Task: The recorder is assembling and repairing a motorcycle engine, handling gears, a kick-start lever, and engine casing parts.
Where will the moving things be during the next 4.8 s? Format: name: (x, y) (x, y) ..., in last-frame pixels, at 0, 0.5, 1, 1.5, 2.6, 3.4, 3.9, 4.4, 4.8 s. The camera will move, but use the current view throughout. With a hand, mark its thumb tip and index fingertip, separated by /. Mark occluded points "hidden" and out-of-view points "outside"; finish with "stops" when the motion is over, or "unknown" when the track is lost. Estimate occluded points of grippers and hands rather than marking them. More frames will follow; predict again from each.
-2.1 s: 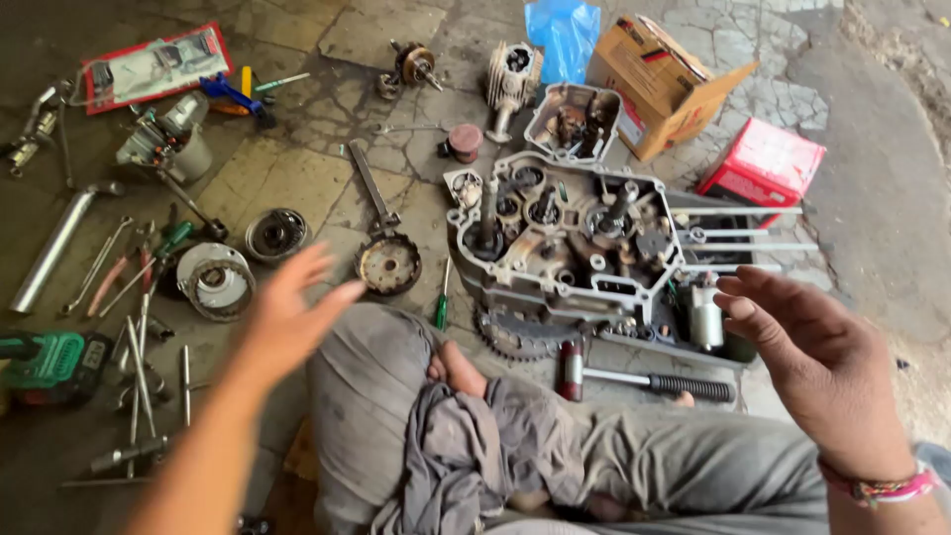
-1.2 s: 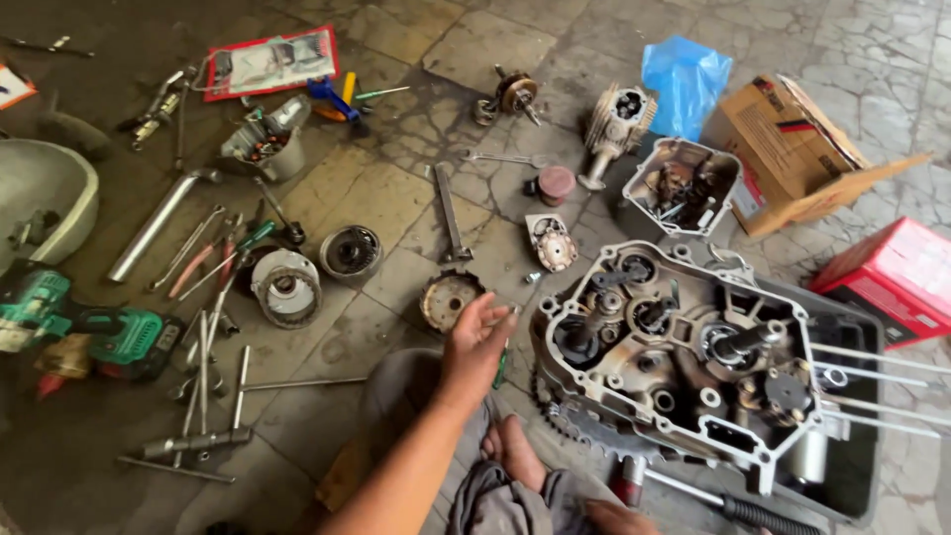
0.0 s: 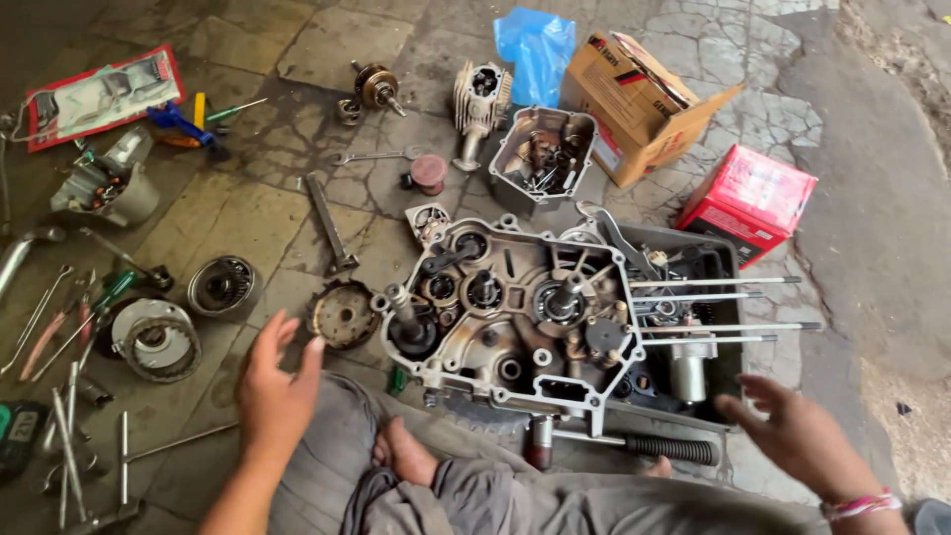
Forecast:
left hand: (317, 344)/(280, 311) (346, 354)/(313, 327) (349, 350)/(320, 327) (368, 343)/(342, 319) (367, 352)/(340, 331) (354, 363)/(328, 375) (54, 266)/(71, 269) outside outside
right hand: (725, 404)/(744, 379) (725, 406)/(731, 398) (710, 392)/(720, 390) (463, 409)/(459, 433) (456, 406)/(459, 423) (442, 396)/(439, 427) (436, 393)/(427, 421) (438, 393)/(431, 423) (430, 396)/(422, 430)

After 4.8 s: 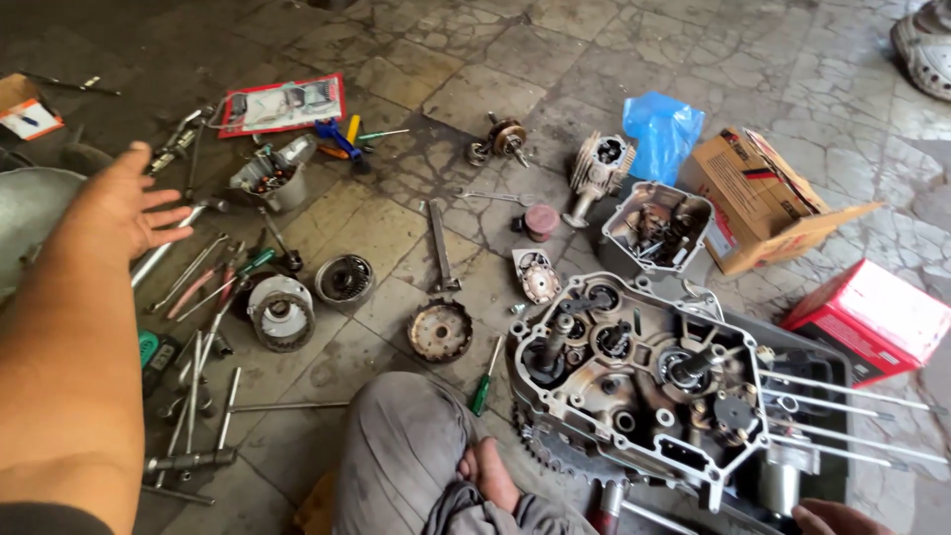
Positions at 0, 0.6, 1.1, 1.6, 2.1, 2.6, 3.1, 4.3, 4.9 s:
chrome kick-start lever with black rubber grip: (175, 132) (175, 132) (175, 132) (175, 132) (175, 132) (175, 132) hidden (394, 272) (397, 251)
left hand: (144, 145)/(150, 181) (422, 248)/(422, 249) (443, 292)/(444, 257) (580, 341)/(594, 315) (583, 339)/(591, 326) (645, 414)/(627, 332) outside/(756, 439) (400, 330)/(396, 312) (402, 258)/(390, 246)
right hand: (489, 434)/(474, 466) (800, 513)/(802, 511) (794, 515)/(799, 511) (797, 515)/(802, 516) (797, 515)/(804, 518) (797, 515)/(804, 515) (794, 516)/(796, 514) (798, 520)/(808, 519) (797, 526)/(807, 526)

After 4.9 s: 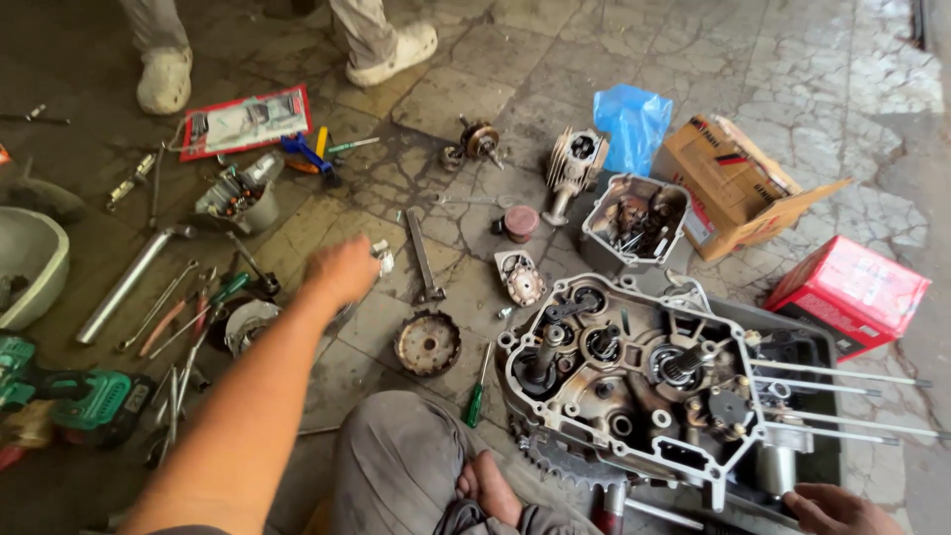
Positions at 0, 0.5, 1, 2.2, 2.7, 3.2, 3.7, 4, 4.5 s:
chrome kick-start lever with black rubber grip: (371, 259) (410, 326) (586, 370) (530, 167) (552, 175) (551, 175) (505, 180) (480, 192) (466, 206)
left hand: (375, 267)/(362, 255) (394, 304)/(381, 282) (622, 227)/(558, 161) (551, 346)/(562, 323) (550, 346)/(561, 317) (552, 347)/(559, 320) (553, 350)/(562, 325) (554, 351)/(564, 328) (557, 383)/(486, 305)

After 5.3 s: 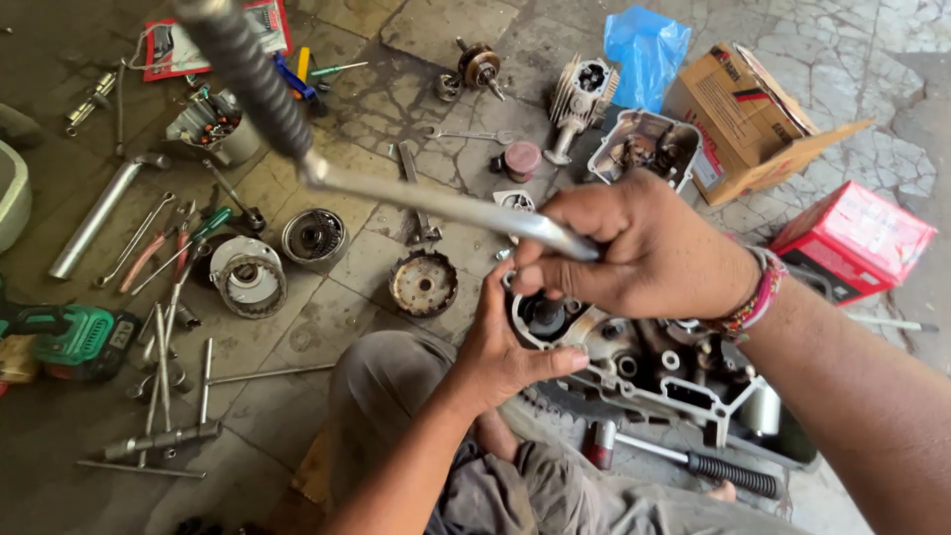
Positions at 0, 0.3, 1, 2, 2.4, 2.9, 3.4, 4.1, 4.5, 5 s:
chrome kick-start lever with black rubber grip: (409, 195) (397, 288) (377, 272) (366, 253) (359, 252) (369, 252) stops
left hand: (576, 358)/(525, 256) (575, 360)/(523, 256) (580, 310)/(553, 243) (569, 303)/(563, 291) (564, 300)/(559, 296) (565, 301)/(560, 298) (527, 298)/(527, 267) (507, 307)/(513, 302) (519, 266)/(499, 222) (583, 268)/(587, 247)
right hand: (536, 284)/(527, 269) (540, 325)/(530, 314) (515, 321)/(499, 304) (761, 282)/(778, 316) (761, 278)/(782, 313) (758, 283)/(783, 319) (770, 269)/(772, 293) (740, 278)/(762, 306) (854, 373)/(820, 376) (653, 453)/(649, 436)

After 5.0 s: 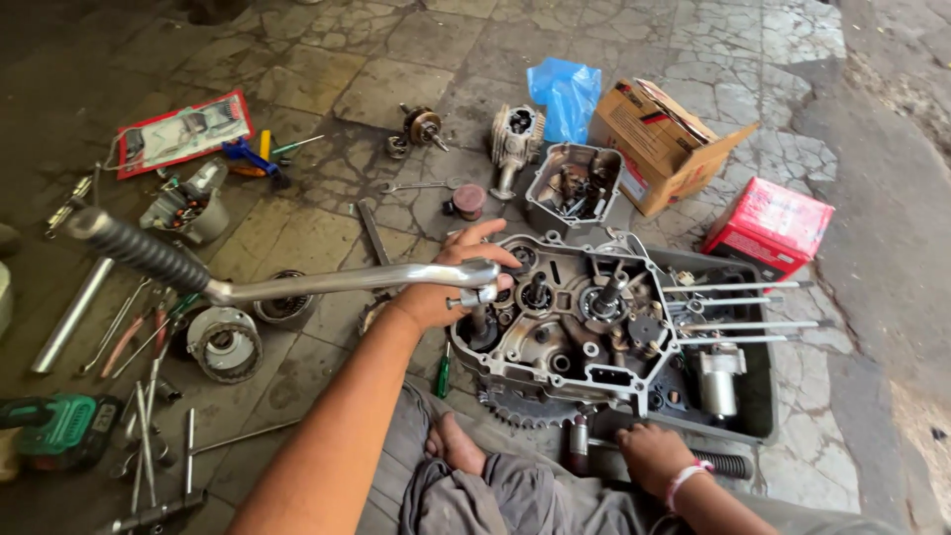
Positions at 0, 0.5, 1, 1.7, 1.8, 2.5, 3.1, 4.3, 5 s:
red-headed mallet with black grip: (648, 453) (657, 467) (785, 391) (739, 307) (752, 295) (573, 374) (736, 304) (653, 375) (662, 394)
left hand: (507, 285)/(509, 266) (461, 312)/(459, 289) (454, 315)/(459, 309) (461, 317)/(449, 300) stops
right hand: (629, 451)/(623, 437) (633, 480)/(622, 453) (772, 416)/(761, 352) (716, 302)/(702, 253) (735, 286)/(723, 239) (557, 364)/(548, 300) (729, 282)/(716, 228) (663, 372)/(651, 311) (660, 401)/(652, 341)

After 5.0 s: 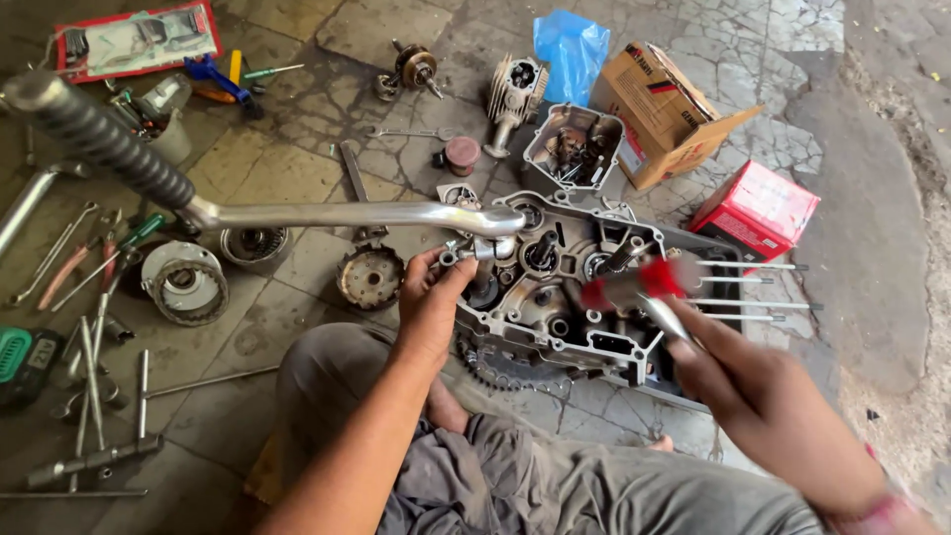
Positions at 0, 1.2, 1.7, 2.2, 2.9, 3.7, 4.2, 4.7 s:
chrome kick-start lever with black rubber grip: (315, 214) (347, 225) (350, 196) (326, 209) (341, 221) (335, 212) (339, 212) (356, 210)
red-headed mallet with black grip: (706, 364) (671, 439) stops
left hand: (469, 264)/(455, 251) (539, 253)/(532, 209) (549, 175)/(547, 218) (542, 182)/(538, 227) (573, 230)/(546, 235) (558, 218)/(544, 238) (564, 210)/(545, 238) (564, 202)/(555, 233)
right hand: (677, 371)/(672, 312) (580, 459)/(575, 433) (520, 352)/(537, 294) (524, 348)/(530, 297) (526, 347)/(532, 302) (523, 353)/(534, 303) (783, 298)/(800, 224) (490, 357)/(525, 253)

